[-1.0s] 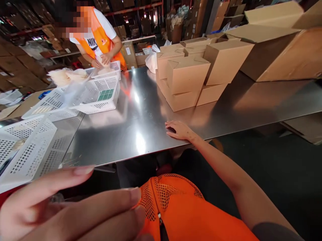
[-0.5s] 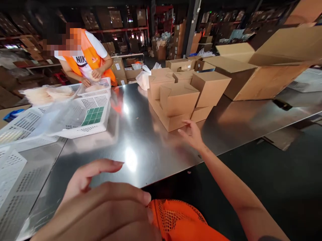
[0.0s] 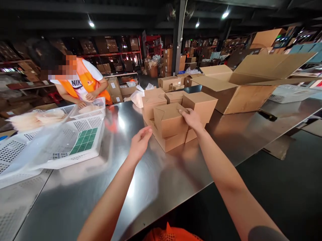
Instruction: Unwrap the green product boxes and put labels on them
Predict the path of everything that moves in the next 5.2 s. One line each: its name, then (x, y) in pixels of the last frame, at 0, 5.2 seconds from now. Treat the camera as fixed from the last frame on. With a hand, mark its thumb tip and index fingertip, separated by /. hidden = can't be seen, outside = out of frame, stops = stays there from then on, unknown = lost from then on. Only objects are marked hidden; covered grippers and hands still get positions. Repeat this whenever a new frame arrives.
small brown cardboard box: (170, 119) (121, 166)
left hand: (151, 128)/(152, 127) (120, 200)/(117, 192)
right hand: (179, 108)/(184, 108) (167, 161)/(166, 155)

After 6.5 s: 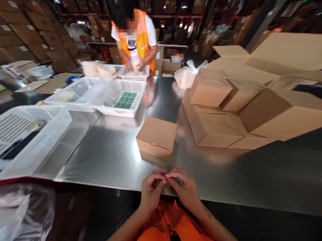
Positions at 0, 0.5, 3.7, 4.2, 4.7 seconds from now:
left hand: (163, 178)/(163, 180) outside unknown
right hand: (169, 177)/(166, 179) (163, 174)/(161, 168) unknown

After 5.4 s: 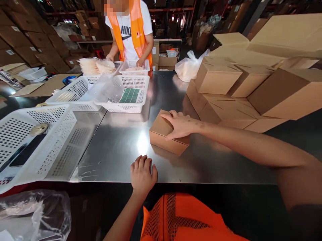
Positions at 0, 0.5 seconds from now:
left hand: (152, 164)/(151, 161) (150, 143)/(145, 136)
right hand: (166, 139)/(162, 116) (191, 89)/(194, 96)

